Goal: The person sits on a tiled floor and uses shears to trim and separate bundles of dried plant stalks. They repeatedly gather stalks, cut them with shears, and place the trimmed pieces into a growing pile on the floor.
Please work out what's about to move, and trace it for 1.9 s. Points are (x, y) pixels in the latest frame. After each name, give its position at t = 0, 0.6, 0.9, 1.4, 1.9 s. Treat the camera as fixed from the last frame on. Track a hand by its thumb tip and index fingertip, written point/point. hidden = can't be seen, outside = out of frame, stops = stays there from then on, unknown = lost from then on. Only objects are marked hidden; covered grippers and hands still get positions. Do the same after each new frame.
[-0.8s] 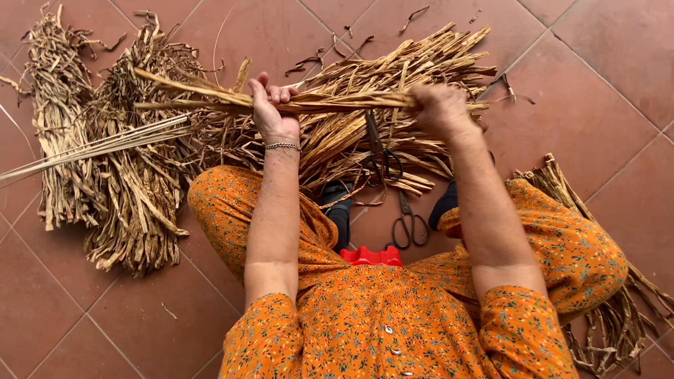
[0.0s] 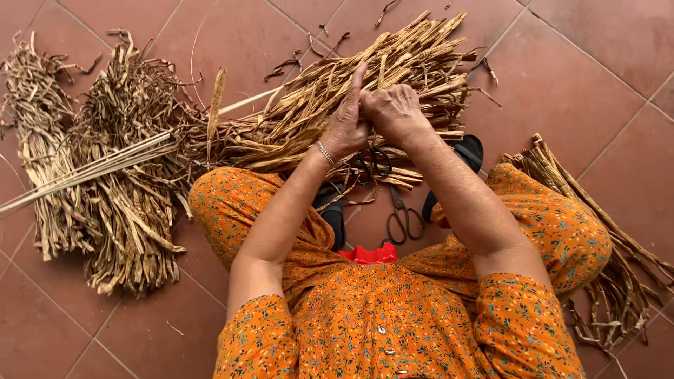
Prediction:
small bunch of dried stalks: (365, 121) (310, 117) (307, 110) (305, 93) (290, 59)
large black shears: (371, 159) (371, 159) (365, 151) (366, 147) (387, 122)
left hand: (359, 115)/(361, 62) (318, 89)/(317, 97) (308, 85)/(309, 93) (307, 74)/(308, 80) (294, 28)/(295, 36)
right hand: (375, 108)/(373, 108) (453, 82)/(451, 62) (364, 179)/(376, 162) (367, 179)/(375, 157) (398, 119)/(387, 123)

